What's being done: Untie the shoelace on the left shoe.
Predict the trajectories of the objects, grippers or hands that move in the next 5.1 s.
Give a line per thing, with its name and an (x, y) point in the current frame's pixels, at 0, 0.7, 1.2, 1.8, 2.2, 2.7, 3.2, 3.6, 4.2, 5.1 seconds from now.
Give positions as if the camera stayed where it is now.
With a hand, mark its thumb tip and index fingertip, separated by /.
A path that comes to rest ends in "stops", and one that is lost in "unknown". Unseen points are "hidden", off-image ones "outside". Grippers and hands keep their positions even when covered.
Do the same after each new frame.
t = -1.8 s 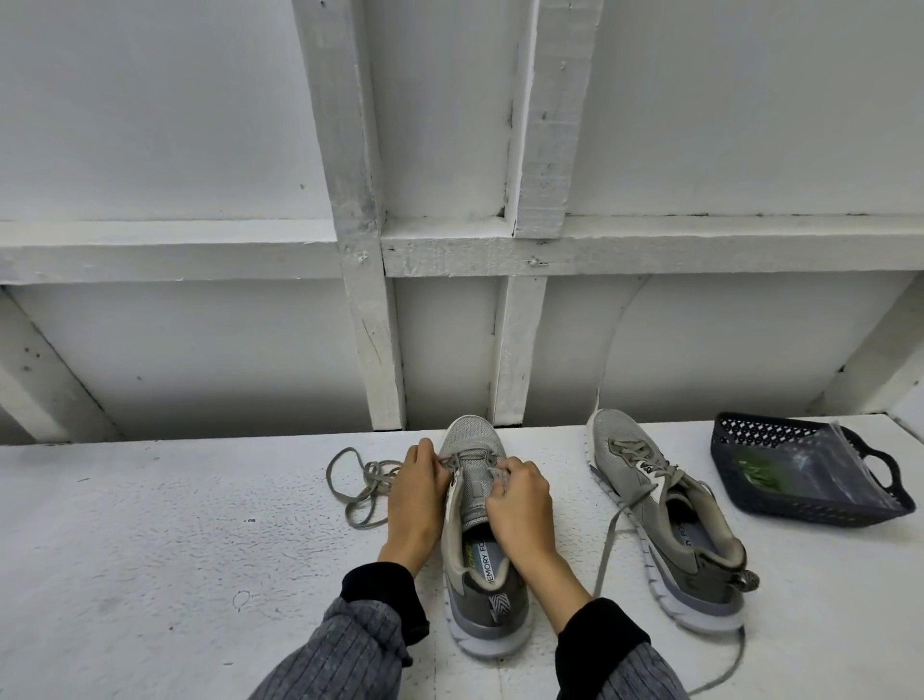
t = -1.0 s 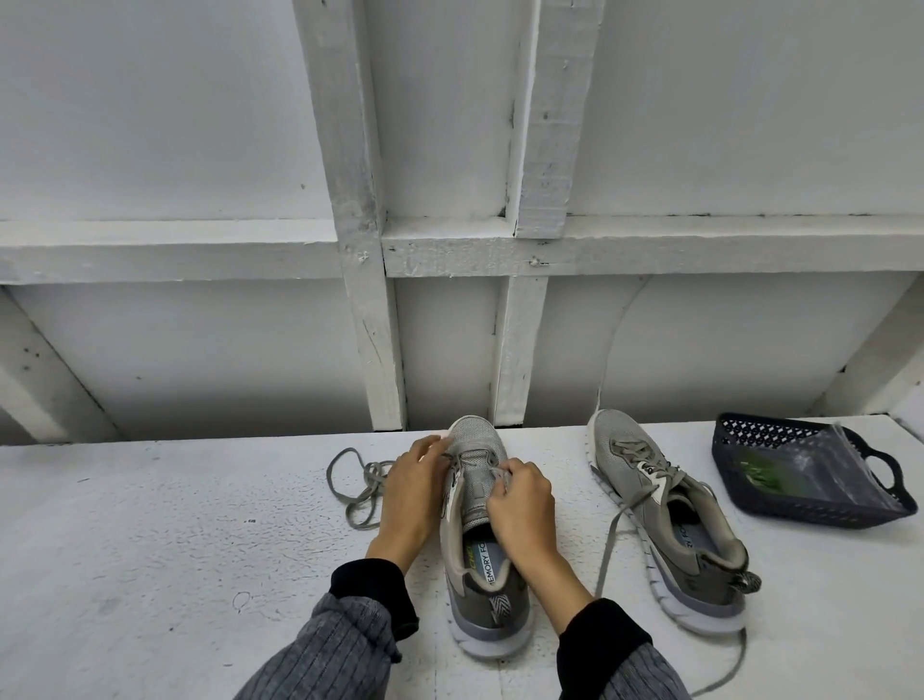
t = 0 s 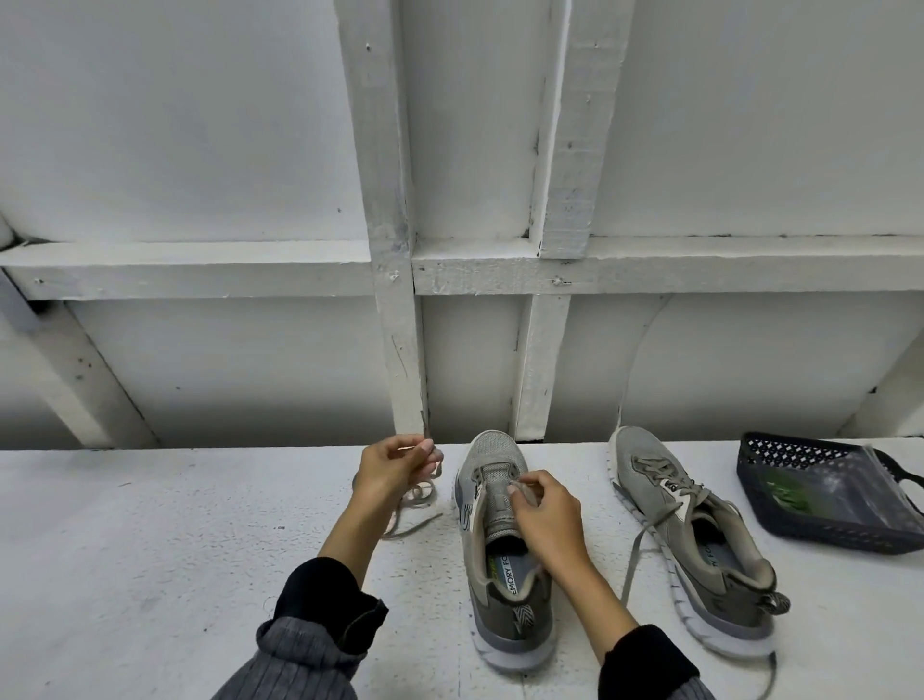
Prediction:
grey shoelace (left sneaker's): (414, 494) (434, 487) (470, 457) (494, 450) (476, 460) (507, 459) (522, 475) (492, 440) (507, 457) (483, 466)
left hand: (429, 446)/(429, 445) (451, 454)/(447, 455) (454, 426)/(465, 420) (466, 443)/(480, 460) (451, 402)/(448, 395) (485, 451)/(503, 467) (487, 403)/(527, 447) (446, 384)/(492, 398) (478, 396)/(504, 444) (449, 379)/(485, 388)
right hand: (512, 482)/(515, 478) (524, 475)/(512, 450) (495, 449)/(502, 486) (513, 429)/(502, 458) (497, 475)/(513, 513) (524, 439)/(523, 466) (545, 450)/(564, 478) (518, 473)/(521, 505) (527, 460)/(530, 493) (505, 495)/(516, 534)

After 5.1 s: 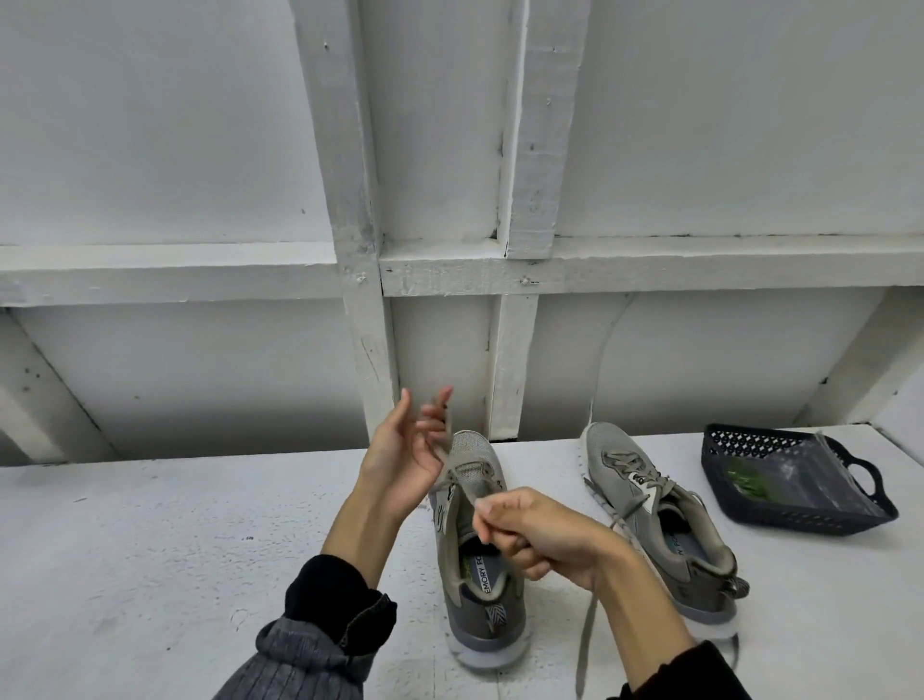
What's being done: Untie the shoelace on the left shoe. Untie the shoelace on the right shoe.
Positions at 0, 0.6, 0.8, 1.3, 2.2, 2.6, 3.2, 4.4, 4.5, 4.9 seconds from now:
grey shoelace (left sneaker's): (453, 468) (448, 444) (449, 462) (455, 447) (452, 461) (455, 455) (467, 462) (638, 471) (723, 488) outside
left hand: (419, 381)/(454, 389) (423, 388)/(465, 398) (430, 393)/(463, 452) (432, 390)/(481, 409) (466, 429)/(476, 438) (449, 436)/(429, 450) (461, 443)/(441, 448) (622, 457)/(624, 474) (705, 472)/(707, 497) outside
right hand: (475, 495)/(486, 533) (480, 491)/(482, 525) (491, 489)/(509, 521) (470, 496)/(474, 534) (494, 467)/(492, 472) (476, 452)/(473, 453) (475, 458)/(471, 472) (659, 478)/(682, 471) (747, 493)/(779, 494) outside

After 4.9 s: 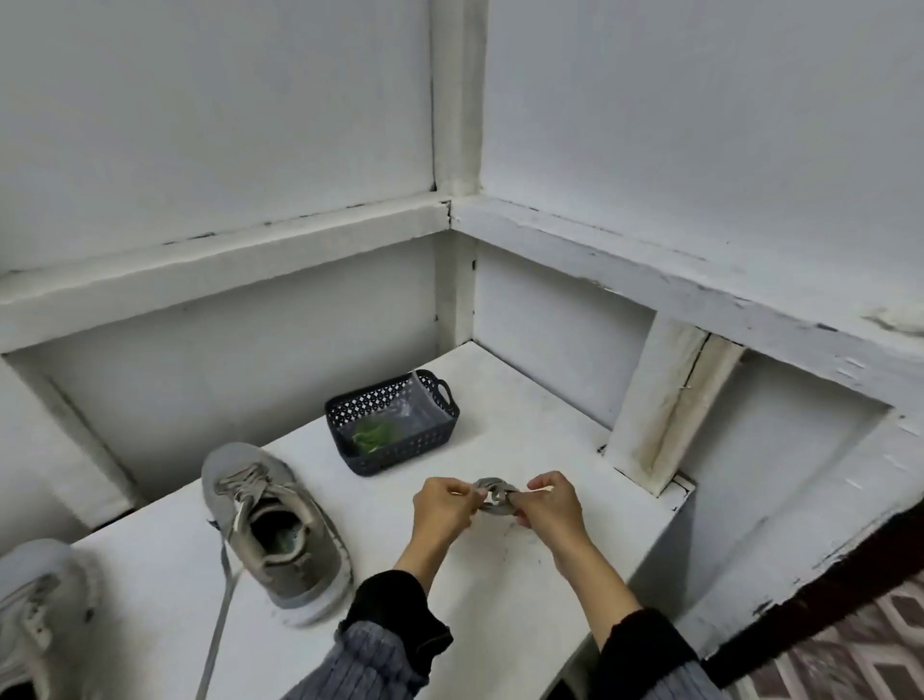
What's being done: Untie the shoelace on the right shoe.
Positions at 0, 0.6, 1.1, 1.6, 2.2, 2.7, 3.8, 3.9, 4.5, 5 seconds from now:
grey sneaker (left foot): (36, 621) (36, 621) (36, 621) outside outside outside stops
grey sneaker (right foot): (274, 534) (274, 534) (274, 534) (264, 539) (56, 678) (107, 652) (76, 661) (76, 661) (75, 661) (66, 668)
grey shoelace (right sneaker's): (244, 489) (244, 489) (244, 489) (244, 489) (244, 489) (244, 489) (129, 579) (131, 578) (121, 564) (100, 591)
left hand: (485, 491)/(482, 499) (476, 469)/(479, 489) (218, 474)/(231, 458) outside outside (35, 668)/(55, 652) (49, 610)/(34, 626) (51, 609)/(37, 625) (32, 617)/(16, 649) (29, 617)/(21, 640)
right hand: (511, 496)/(527, 486) (541, 487)/(529, 488) (331, 451)/(325, 447) (231, 519)/(242, 487) (73, 600)/(46, 586) (116, 579)/(88, 556) (99, 594)/(101, 589) (104, 590)/(107, 586) (124, 581)/(122, 592) (36, 616)/(34, 611)

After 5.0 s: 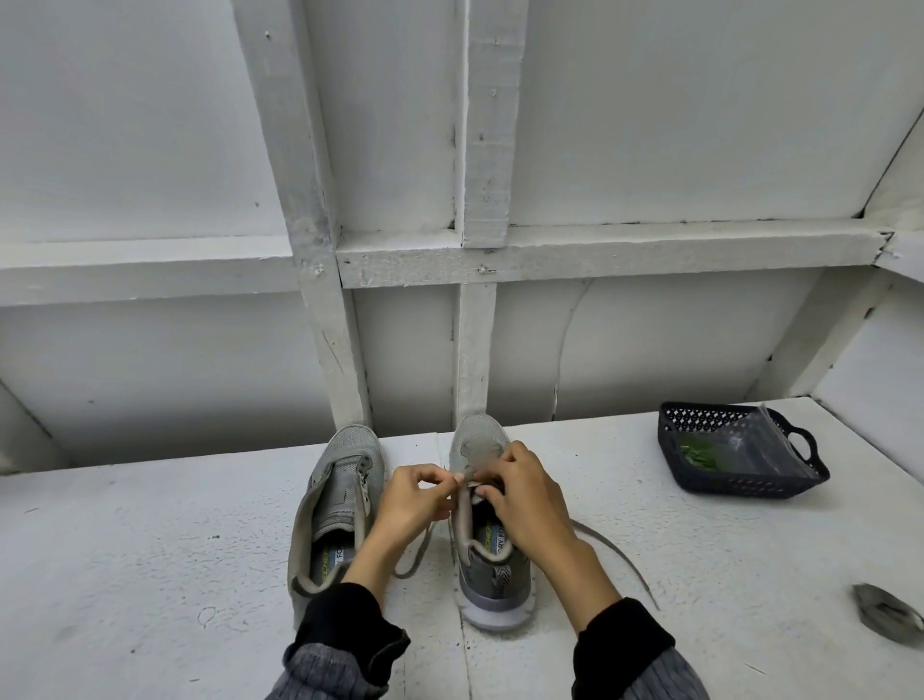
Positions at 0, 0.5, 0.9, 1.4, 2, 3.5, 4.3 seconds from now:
grey shoelace (right sneaker's): (476, 478) (493, 467) (480, 459) (512, 477) (475, 461) (486, 455) (492, 454)
left hand: (462, 474)/(460, 489) (461, 476)/(461, 485) (460, 477)/(458, 485) (458, 477)/(453, 484) (463, 476)/(461, 485) (462, 445)/(467, 454) (502, 462)/(504, 465)
right hand: (476, 477)/(472, 473) (536, 448)/(537, 445) (481, 467)/(476, 468) (583, 440)/(579, 444) (504, 479)/(505, 483) (526, 481)/(525, 505) (525, 481)/(526, 506)

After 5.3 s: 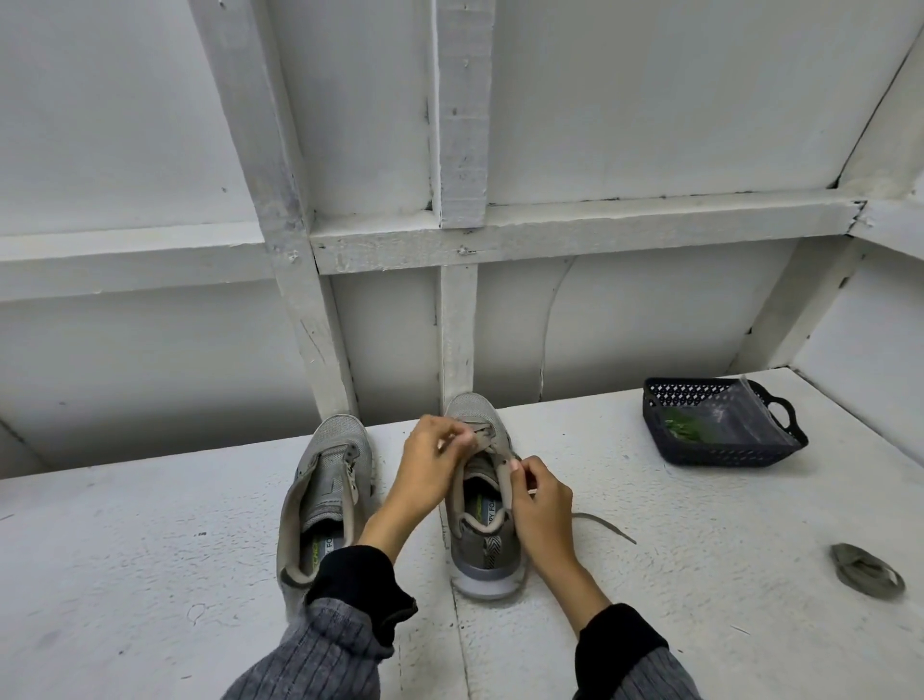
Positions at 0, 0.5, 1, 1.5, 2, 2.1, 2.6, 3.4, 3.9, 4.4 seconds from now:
left hand: (468, 432)/(473, 436) (440, 449)/(442, 445) (471, 442)/(463, 444) (453, 440)/(450, 453) (449, 448)/(454, 452) stops
right hand: (513, 462)/(514, 486) (508, 461)/(511, 484) (489, 441)/(496, 450) (513, 439)/(521, 451) (494, 443)/(496, 451) (491, 442)/(487, 438) (493, 425)/(491, 431) (502, 410)/(495, 414) (514, 415)/(506, 414) (473, 451)/(472, 449)

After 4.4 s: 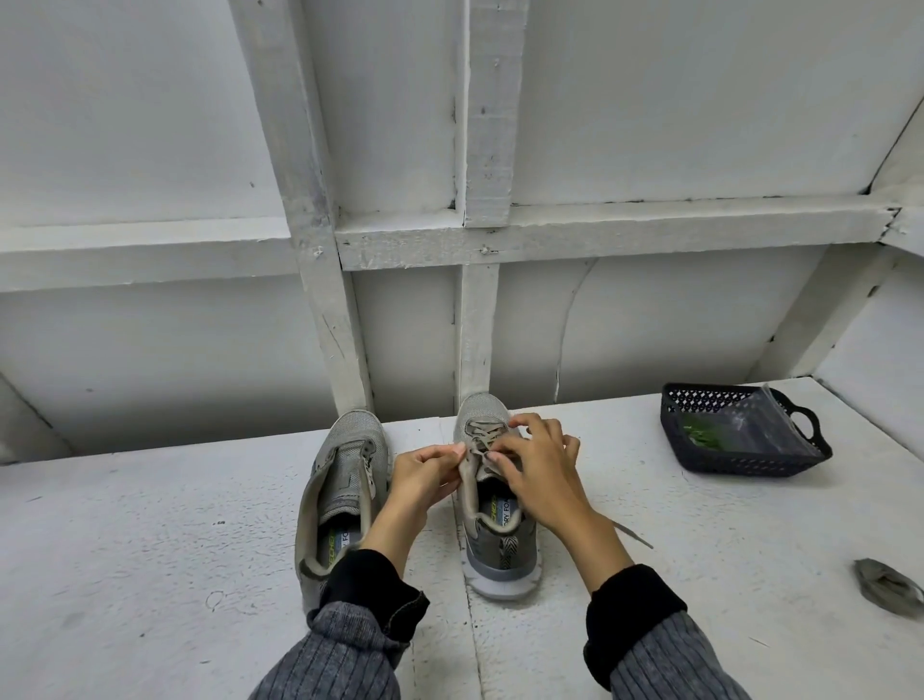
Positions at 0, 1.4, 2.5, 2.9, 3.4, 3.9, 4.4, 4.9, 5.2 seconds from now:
left hand: (464, 451)/(468, 452) (465, 448)/(467, 452) (501, 448)/(507, 432) (437, 425)/(444, 425) (492, 431)/(494, 439) (497, 432)/(499, 432) (436, 422)/(440, 433) (458, 443)/(466, 436) (492, 438)/(483, 443)
right hand: (490, 451)/(489, 448) (521, 441)/(522, 445) (530, 445)/(523, 466) (532, 444)/(524, 467) (532, 445)/(524, 470) (530, 445)/(521, 470) (531, 446)/(524, 474) (524, 443)/(525, 476) (509, 437)/(512, 447)

